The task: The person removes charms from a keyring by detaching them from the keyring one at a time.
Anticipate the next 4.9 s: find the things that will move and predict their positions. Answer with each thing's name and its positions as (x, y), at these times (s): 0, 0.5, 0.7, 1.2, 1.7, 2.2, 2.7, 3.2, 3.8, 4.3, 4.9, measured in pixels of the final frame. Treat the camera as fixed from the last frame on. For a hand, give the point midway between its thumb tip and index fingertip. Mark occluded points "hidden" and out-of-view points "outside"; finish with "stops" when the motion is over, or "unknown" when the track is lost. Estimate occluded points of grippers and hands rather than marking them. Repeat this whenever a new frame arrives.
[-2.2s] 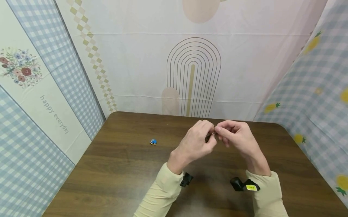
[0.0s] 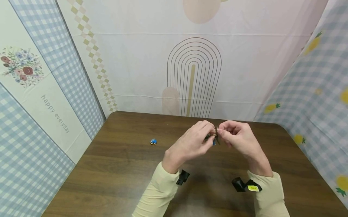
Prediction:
metal keyring with blue charm: (216, 136) (216, 137) (216, 139) (214, 143) (215, 141) (215, 143) (214, 143) (214, 140) stops
cream and pink figurine charm with gold ring: hidden hidden hidden (208, 154) hidden hidden hidden hidden hidden hidden (206, 146)
right hand: (220, 132) (218, 133) (217, 134) (217, 139) (218, 136) (218, 138) (219, 139) (218, 138) (215, 138) (213, 135) (215, 137)

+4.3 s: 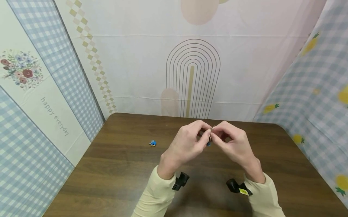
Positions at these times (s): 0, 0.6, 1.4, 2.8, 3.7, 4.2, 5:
right hand: (212, 135) (215, 137) (213, 140) (212, 143) (212, 140) (213, 138) (214, 138)

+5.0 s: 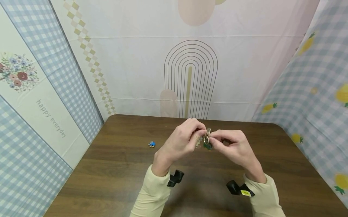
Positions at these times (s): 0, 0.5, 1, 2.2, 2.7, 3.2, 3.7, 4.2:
metal keyring with blue charm: (208, 139) (206, 142) (205, 144) (208, 145) (207, 146) (206, 146) (208, 143) (207, 143)
cream and pink figurine charm with gold ring: (199, 143) (188, 147) (180, 143) (168, 139) (166, 144) (165, 149) stops
left hand: (206, 133) (200, 134) (192, 130) (174, 130) (172, 136) (172, 141) (170, 142) (172, 134)

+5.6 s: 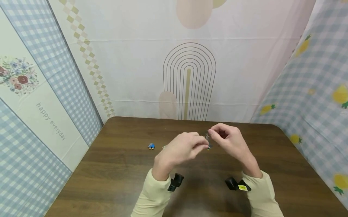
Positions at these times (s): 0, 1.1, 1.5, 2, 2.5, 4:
metal keyring with blue charm: (208, 139) (211, 142) (212, 141) (213, 142) (212, 145) (210, 149)
left hand: (209, 148) (210, 142) (211, 138) (210, 141) (209, 142) (207, 147)
right hand: (211, 134) (212, 138) (215, 137) (216, 137) (213, 140) (214, 144)

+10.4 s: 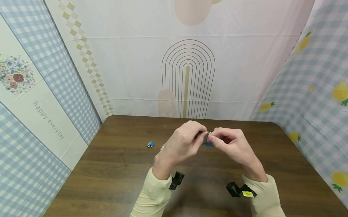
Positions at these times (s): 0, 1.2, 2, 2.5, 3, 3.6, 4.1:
small green charm: hidden hidden (192, 138) (190, 139) (188, 140) (186, 146) (186, 149)
left hand: (207, 134) (207, 139) (195, 133) (194, 133) (191, 135) (190, 141) (190, 144)
right hand: (211, 141) (214, 137) (215, 130) (214, 131) (213, 132) (210, 133) (209, 134)

